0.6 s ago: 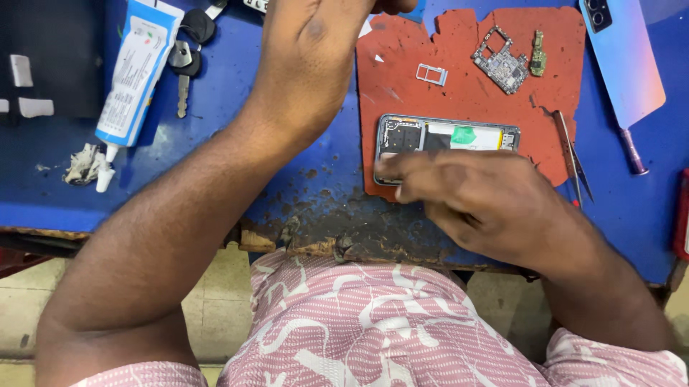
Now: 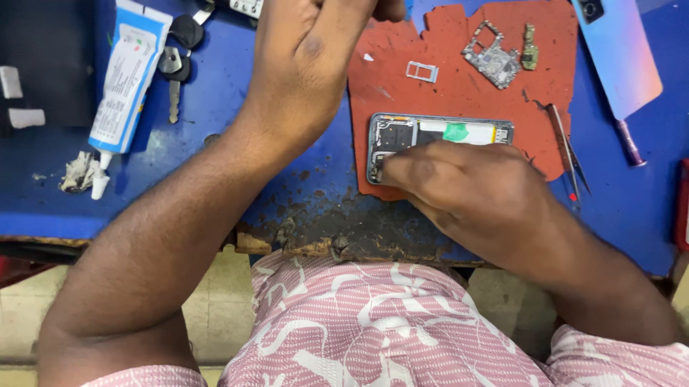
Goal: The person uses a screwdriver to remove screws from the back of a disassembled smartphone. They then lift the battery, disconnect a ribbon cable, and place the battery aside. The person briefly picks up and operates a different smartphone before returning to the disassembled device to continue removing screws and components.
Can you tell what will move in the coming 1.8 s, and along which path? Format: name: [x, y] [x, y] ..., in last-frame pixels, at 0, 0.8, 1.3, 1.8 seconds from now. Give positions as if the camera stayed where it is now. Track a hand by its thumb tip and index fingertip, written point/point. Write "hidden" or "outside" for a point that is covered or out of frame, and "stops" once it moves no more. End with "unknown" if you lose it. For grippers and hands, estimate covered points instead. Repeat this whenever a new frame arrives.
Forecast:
disassembled smartphone with black screen: [440, 146] [467, 138] [465, 69] [435, 37]
left hand: outside/[388, 17] [394, 182]/[441, 105] [435, 49]/outside [416, 34]/outside
right hand: [399, 193]/[391, 170] [555, 158]/[563, 155] [487, 100]/[501, 70] [461, 106]/[500, 39]

